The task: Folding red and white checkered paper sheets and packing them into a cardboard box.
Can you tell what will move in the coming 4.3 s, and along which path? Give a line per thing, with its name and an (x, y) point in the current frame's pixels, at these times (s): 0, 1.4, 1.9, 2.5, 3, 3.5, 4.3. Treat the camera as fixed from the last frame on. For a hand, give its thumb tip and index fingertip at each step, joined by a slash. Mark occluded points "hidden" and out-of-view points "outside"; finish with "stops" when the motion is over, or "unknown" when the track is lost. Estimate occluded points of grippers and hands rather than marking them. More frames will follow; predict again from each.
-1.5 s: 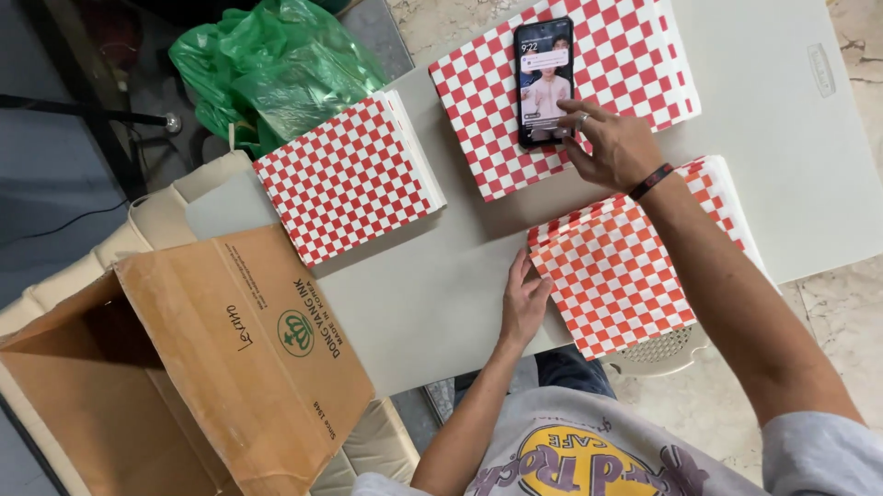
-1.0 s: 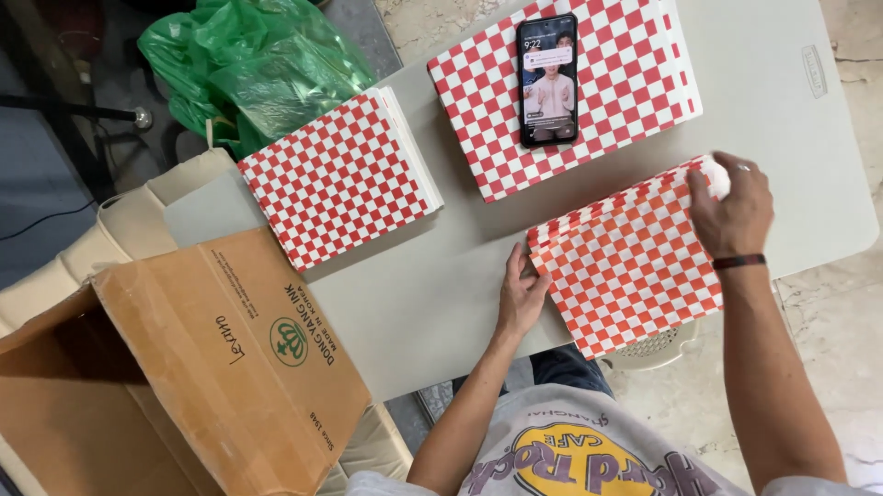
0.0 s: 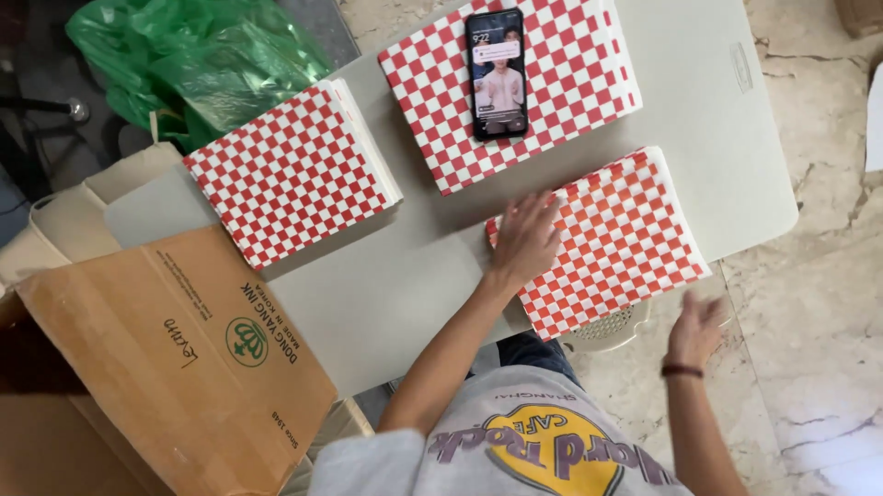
bundle of red and white checkered paper sheets: hidden (192, 371) (192, 371) (207, 371) (207, 386) (191, 405) outside
left hand: (557, 228)/(556, 200) (71, 414)/(88, 411) (195, 267)/(167, 239) (199, 310)/(195, 283) (196, 331)/(193, 307) (176, 351)/(176, 334) outside

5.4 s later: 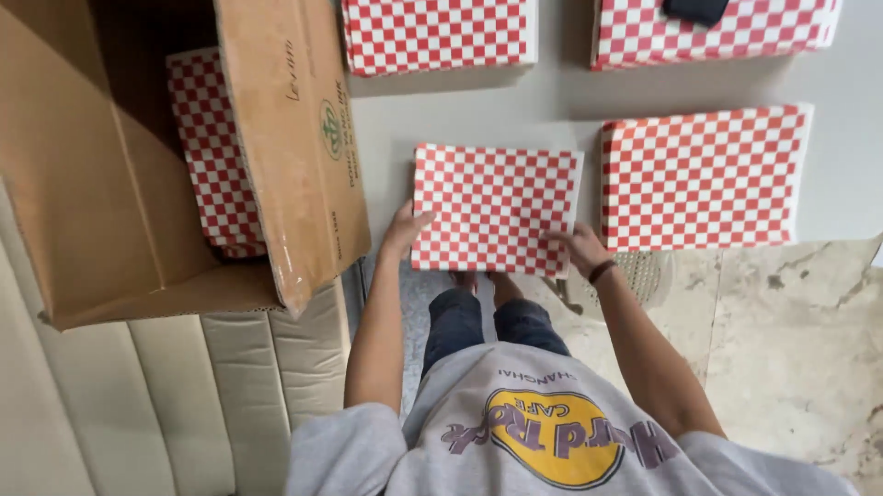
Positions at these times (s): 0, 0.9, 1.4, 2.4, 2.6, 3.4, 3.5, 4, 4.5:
left hand: (437, 214)/(433, 200) (428, 222)/(453, 212) (419, 220)/(447, 201) (424, 200)/(432, 188) (429, 214)/(444, 195) (433, 216)/(439, 186) (435, 207)/(430, 185) (440, 212)/(434, 200) (427, 200)/(432, 181)
right hand: (541, 223)/(547, 230) (533, 207)/(539, 194) (540, 203)/(549, 187) (536, 198)/(558, 179) (537, 209)/(524, 182) (529, 222)/(543, 198) (525, 207)/(534, 207) (535, 205)/(546, 208) (546, 188)/(546, 183)

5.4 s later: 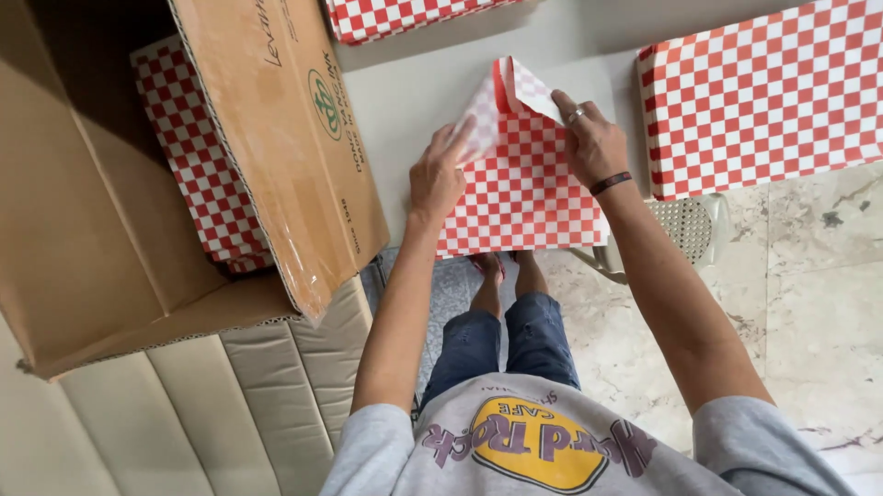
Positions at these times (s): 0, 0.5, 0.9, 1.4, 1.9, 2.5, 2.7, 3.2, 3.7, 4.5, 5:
bundle of red and white checkered paper sheets: (517, 172) (518, 153) (519, 157) (506, 162) (518, 143) (513, 167) (516, 133) (497, 153) (517, 140) (452, 111) (452, 111)
bundle of red and white checkered paper sheets: (770, 99) (770, 99) (770, 99) (770, 99) (770, 99) (770, 99) (770, 99) (770, 99) (770, 99) (777, 91) (839, 77)
left hand: (446, 154)/(462, 114) (452, 127)/(444, 95) (457, 142)/(451, 103) (440, 171)/(408, 141) (432, 178)/(424, 160) (433, 169)/(421, 141) (428, 157)/(417, 139) (435, 164)/(423, 153) (450, 162)/(419, 125) (677, 137)/(654, 104) (684, 134)/(650, 98)
right hand: (573, 118)/(561, 91) (578, 94)/(575, 83) (577, 96)/(576, 70) (564, 151)/(578, 140) (617, 173)/(615, 150) (601, 162)/(617, 136) (606, 142)/(613, 123) (569, 150)/(581, 147) (588, 162)/(601, 145) (836, 100)/(856, 88) outside/(882, 89)

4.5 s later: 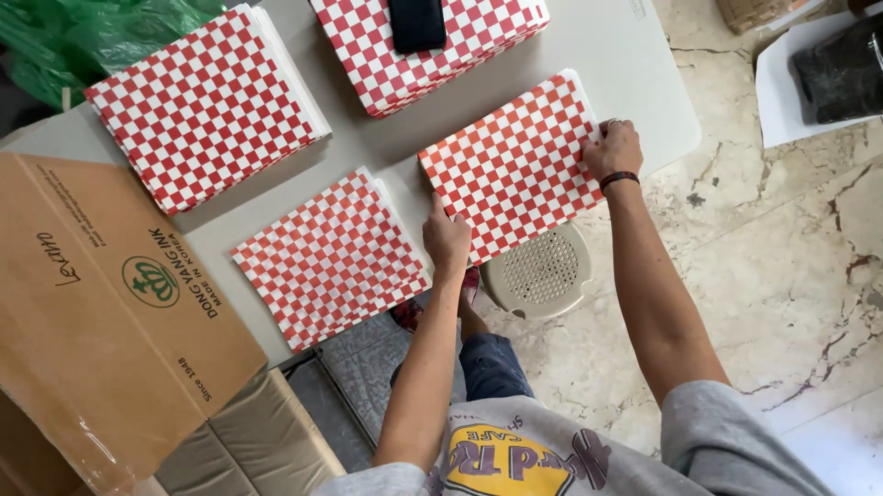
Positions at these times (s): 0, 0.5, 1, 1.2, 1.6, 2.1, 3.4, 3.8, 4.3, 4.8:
bundle of red and white checkered paper sheets: (516, 167) (526, 162) (381, 286) (341, 288) (338, 285) (344, 286) (356, 278) (334, 286) (324, 252) (514, 199)
left hand: (462, 216)/(440, 194) (461, 216)/(431, 193) (314, 307)/(309, 288) (282, 314)/(272, 295) (287, 300)/(281, 295) (300, 299)/(295, 279) (308, 286)/(297, 266) (239, 343)/(238, 322) (271, 294)/(268, 287) (458, 220)/(447, 216)
right hand: (588, 147)/(599, 134) (583, 149)/(586, 148) (451, 257)/(452, 251) (397, 261)/(411, 266) (399, 244)/(399, 247) (387, 249)/(366, 236) (377, 251)/(379, 228) (410, 259)/(412, 236) (389, 245)/(380, 236) (560, 181)/(573, 177)

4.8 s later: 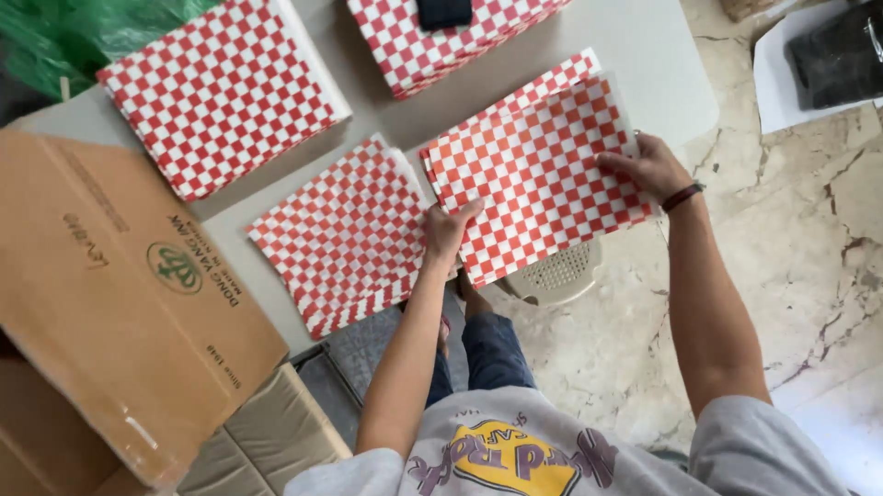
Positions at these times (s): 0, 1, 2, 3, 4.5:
bundle of red and white checkered paper sheets: (345, 237) (345, 237) (345, 237) (363, 263) (464, 194)
bundle of red and white checkered paper sheets: (541, 179) (551, 131) stops
left hand: (485, 201)/(473, 198) (486, 143)/(478, 109) (335, 228)/(291, 223) (297, 294)/(281, 292) (400, 241)/(401, 236)
right hand: (589, 159)/(601, 155) (649, 137)/(666, 132) (470, 273)/(474, 245) (412, 254)/(440, 237) (516, 159)/(527, 162)

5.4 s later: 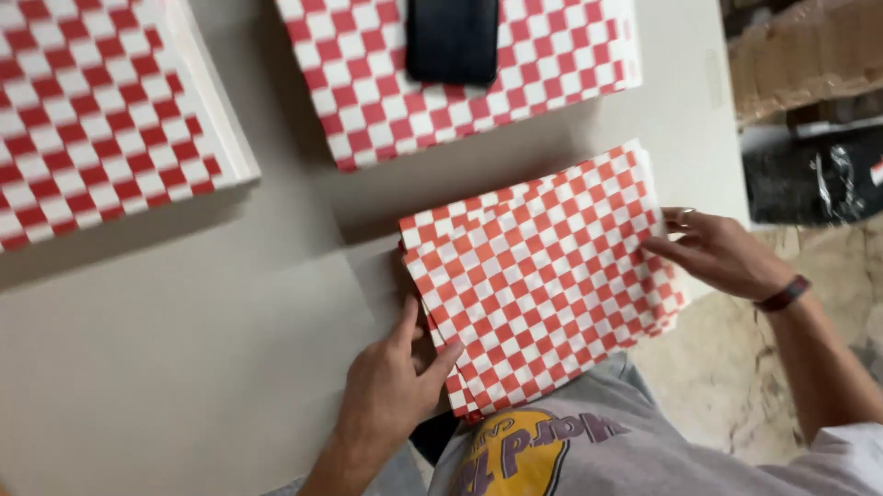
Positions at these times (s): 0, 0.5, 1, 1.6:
bundle of red and white checkered paper sheets: (542, 282) (574, 296) (588, 294) (562, 285)
left hand: (461, 353)/(416, 300) (557, 430)/(490, 380) (524, 425)/(484, 400) (505, 398)/(464, 382)
right hand: (650, 248)/(642, 225) (671, 282)/(676, 228) (669, 285)/(673, 233) (484, 239)/(478, 211)

